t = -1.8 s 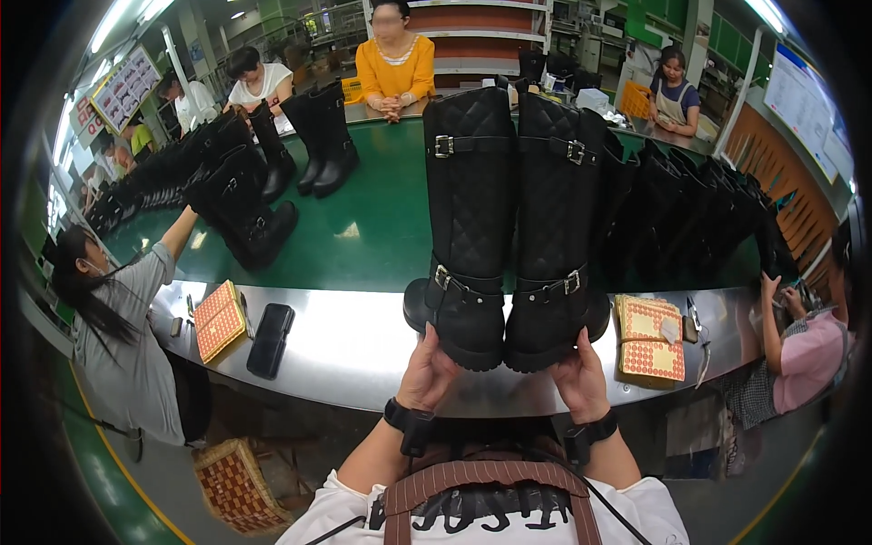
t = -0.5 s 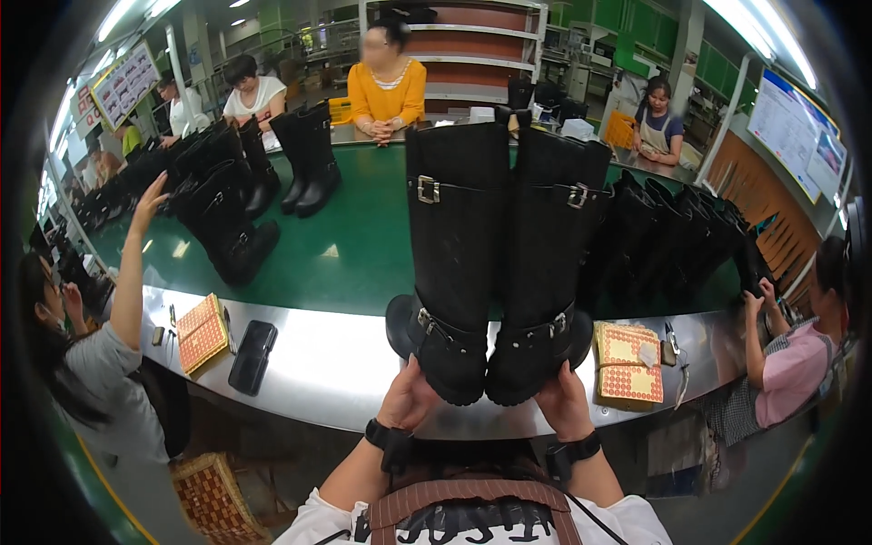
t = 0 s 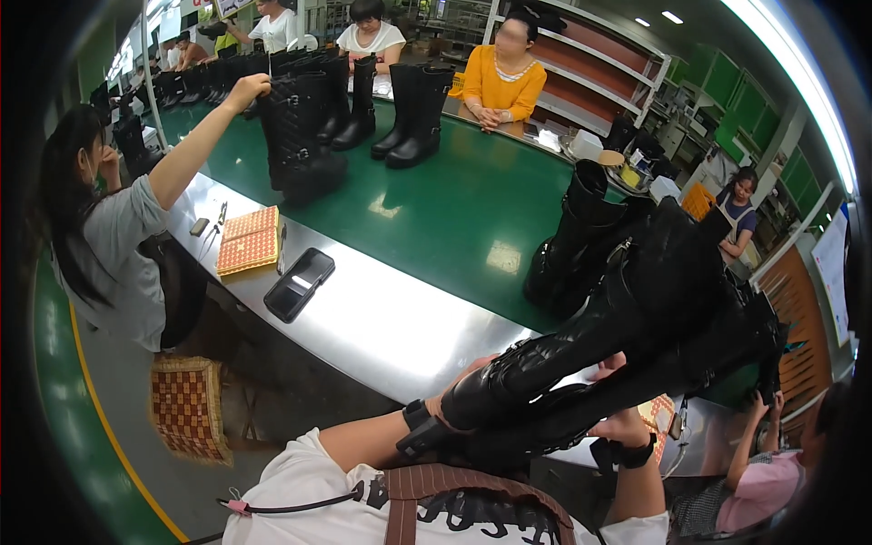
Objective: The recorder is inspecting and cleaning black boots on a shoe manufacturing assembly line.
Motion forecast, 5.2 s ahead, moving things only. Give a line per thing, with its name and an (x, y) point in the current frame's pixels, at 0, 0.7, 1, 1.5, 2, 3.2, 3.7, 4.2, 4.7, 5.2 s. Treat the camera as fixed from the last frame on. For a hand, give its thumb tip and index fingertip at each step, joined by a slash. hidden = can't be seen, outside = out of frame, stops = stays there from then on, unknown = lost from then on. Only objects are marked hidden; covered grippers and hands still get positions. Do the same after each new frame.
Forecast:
black buckled tall boot: (579, 324) (545, 286) (542, 318) (469, 283) (498, 299) (486, 139) stops
black buckled tall boot: (627, 388) (593, 317) (589, 329) (533, 321) (562, 331) (512, 144) stops
pair of black boots: (579, 245) (579, 245) (579, 245) (579, 245) (579, 245) (579, 245) (579, 245) (588, 217) (456, 143) (405, 162)
left hand: (522, 378)/(541, 364) (474, 370)/(486, 351) (496, 402)/(524, 365) (486, 383)/(474, 322) (473, 377)/(473, 341) (504, 194)/(483, 168) (476, 222)/(480, 220) (582, 266)/(561, 232) (443, 164)/(427, 158) (393, 188)/(380, 176)
right hand: (573, 431)/(600, 354) (535, 371)/(554, 344) (531, 394)/(560, 374) (460, 445)/(466, 415) (523, 396)/(523, 384) (575, 360)/(567, 359) (568, 354)/(564, 351) (569, 346)/(565, 343) stops

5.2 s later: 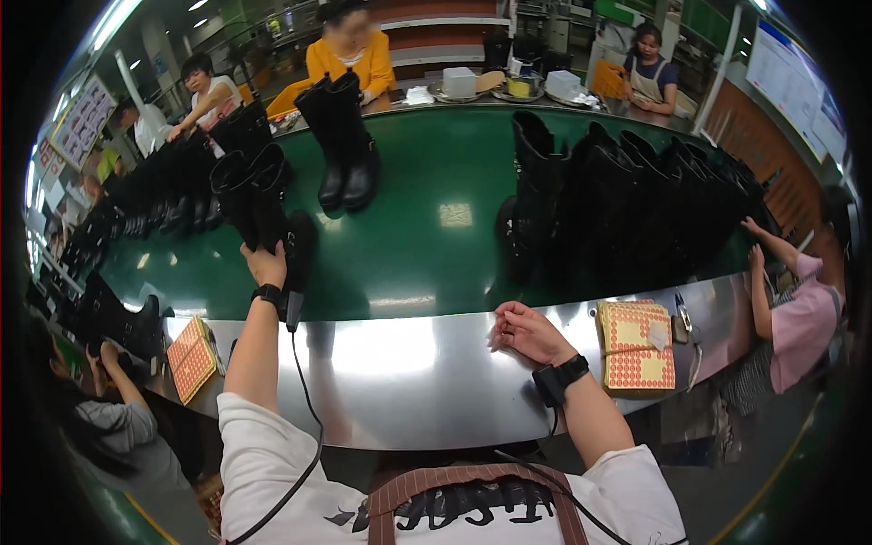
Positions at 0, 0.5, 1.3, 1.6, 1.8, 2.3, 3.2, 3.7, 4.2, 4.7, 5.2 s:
pair of black boots: (266, 218) (247, 254) stops
black quilted tall boot: (529, 198) (529, 198) (504, 241) (460, 323) (456, 311) (383, 320) (374, 386) (381, 438) (383, 351) (370, 326) (383, 332)
black quilted tall boot: (586, 204) (586, 204) (555, 250) (532, 358) (524, 372) (604, 306) (612, 327) stops
left hand: (278, 241)/(262, 236) (324, 282)/(312, 256) (481, 355)/(438, 256) (511, 365)/(456, 282) (476, 350)/(435, 270) (399, 352)/(361, 310) (403, 498)/(409, 463) outside (386, 416)/(228, 408) (431, 419)/(418, 396) (432, 414)/(418, 388)
right hand: (508, 312)/(500, 313) (588, 215)/(604, 175) (536, 205)/(575, 147) (553, 335)/(571, 279) (651, 357)/(715, 314) (596, 328)/(602, 318) (436, 381)/(444, 307) (440, 359)/(416, 339) (476, 390)/(479, 369) (443, 402)/(447, 419) (444, 387)/(438, 414)

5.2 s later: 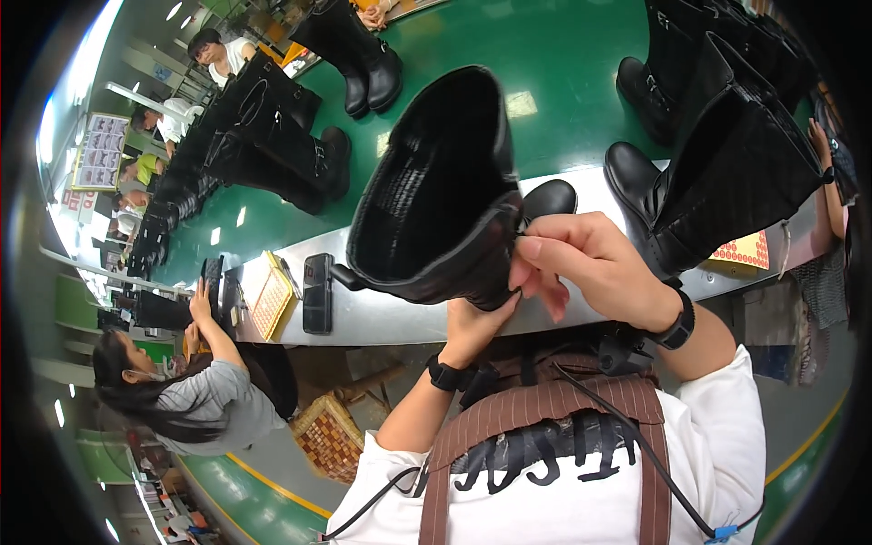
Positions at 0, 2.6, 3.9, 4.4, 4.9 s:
black quilted tall boot: (450, 198) (416, 192) (416, 216) (608, 268) (536, 107)
black quilted tall boot: (708, 170) (715, 161) (696, 182) (710, 258) (646, 96)
left hand: (519, 296)/(501, 268) (664, 203)/(671, 248) (527, 244)/(519, 217) (496, 203)/(536, 194) (485, 213)/(526, 193)
right hand: (527, 247)/(524, 285) (649, 267)/(653, 233) (606, 248)/(601, 217) (618, 250)/(596, 230) (647, 190)/(604, 186)

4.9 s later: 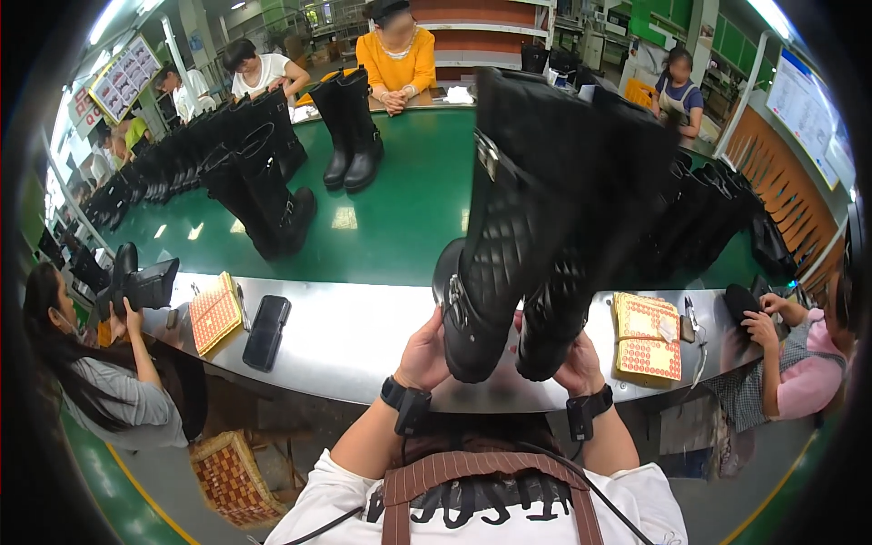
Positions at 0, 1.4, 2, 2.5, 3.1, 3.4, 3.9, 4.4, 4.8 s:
black quilted tall boot: (497, 232) (463, 234) (470, 219) (548, 305) (558, 352) (563, 346) (460, 264) (480, 248) (474, 237)
black quilted tall boot: (586, 238) (555, 238) (563, 223) (609, 356) (607, 396) (611, 379) (564, 268) (551, 260) (536, 247)
left hand: (434, 306)/(471, 298) (425, 305)/(454, 289) (431, 311)/(466, 297) (477, 329)/(507, 322) (489, 329)/(503, 322) (488, 348)/(490, 289) (504, 376)/(507, 345) (467, 370)/(485, 334) (501, 367)/(481, 312)
right hand: (570, 312)/(535, 304) (588, 311)/(560, 299) (578, 326)/(545, 309) (577, 371)/(566, 329) (611, 337)/(588, 319) (600, 343)/(594, 308) (535, 345)/(537, 313) (508, 354)/(539, 308) (513, 368)/(528, 311)

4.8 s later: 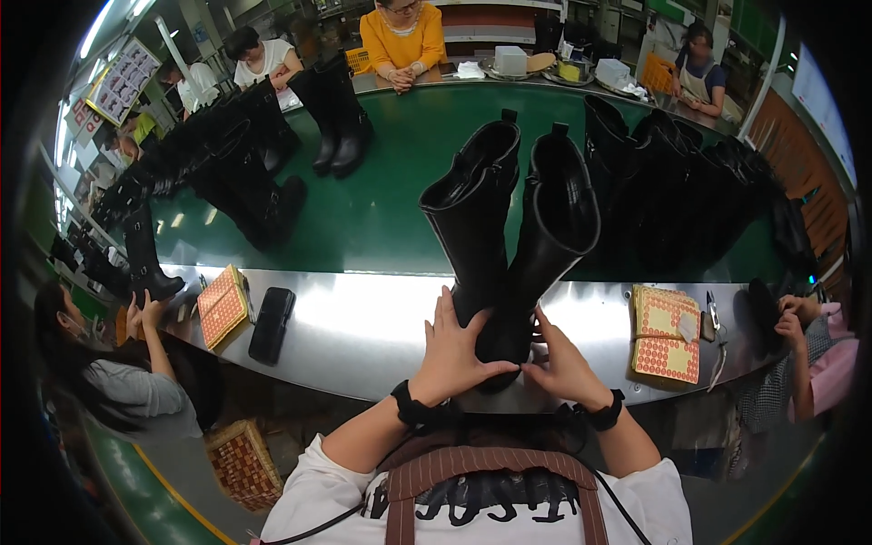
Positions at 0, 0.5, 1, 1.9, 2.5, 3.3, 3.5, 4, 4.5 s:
black quilted tall boot: (474, 232) (490, 229) (486, 230) (405, 103) (397, 112) stops
black quilted tall boot: (542, 245) (536, 248) (518, 248) (433, 98) (437, 100) (434, 97) (433, 97) (438, 101) (458, 221)
left hand: (507, 366)/(486, 307) (530, 341)/(495, 282) (509, 311)/(482, 278) (449, 147)/(425, 137) (447, 217)/(433, 198) (447, 156)/(439, 144) (458, 171)/(454, 161) (447, 170)/(421, 139) (463, 324)/(427, 270)
right hand: (519, 368)/(537, 307) (545, 296)/(548, 263) (544, 300)/(542, 271) (541, 324)/(537, 309) (541, 305)/(535, 297) (545, 312)/(539, 307) unknown

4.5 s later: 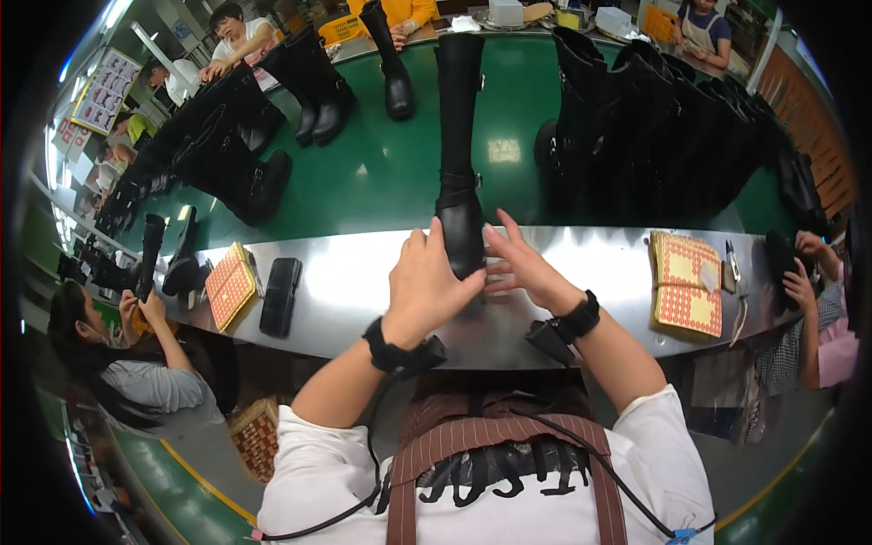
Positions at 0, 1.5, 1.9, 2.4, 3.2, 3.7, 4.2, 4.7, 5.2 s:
black quilted tall boot: (459, 163) (534, 183) (543, 201) (543, 197) (472, 205) (453, 198) (405, 193) (391, 103) (404, 51)
small metal thread snips: (732, 262) (774, 219) (630, 235) (598, 215) (723, 197) (708, 259) stops
left hand: (475, 276)/(433, 222) (458, 237)/(511, 219) (455, 250)/(453, 237) (460, 253)/(449, 240) (420, 225)/(490, 210) (431, 223)/(491, 216) (502, 306)/(453, 242) (443, 208)/(437, 170) (427, 115)/(420, 92)
right hand: (490, 232)/(498, 218) (777, 228)/(775, 221) (625, 256)/(647, 234) (601, 237)/(623, 216) (733, 212)/(739, 207) (620, 278)/(597, 259) (499, 258)/(492, 245) (583, 212)/(554, 227) (576, 238)/(561, 244)

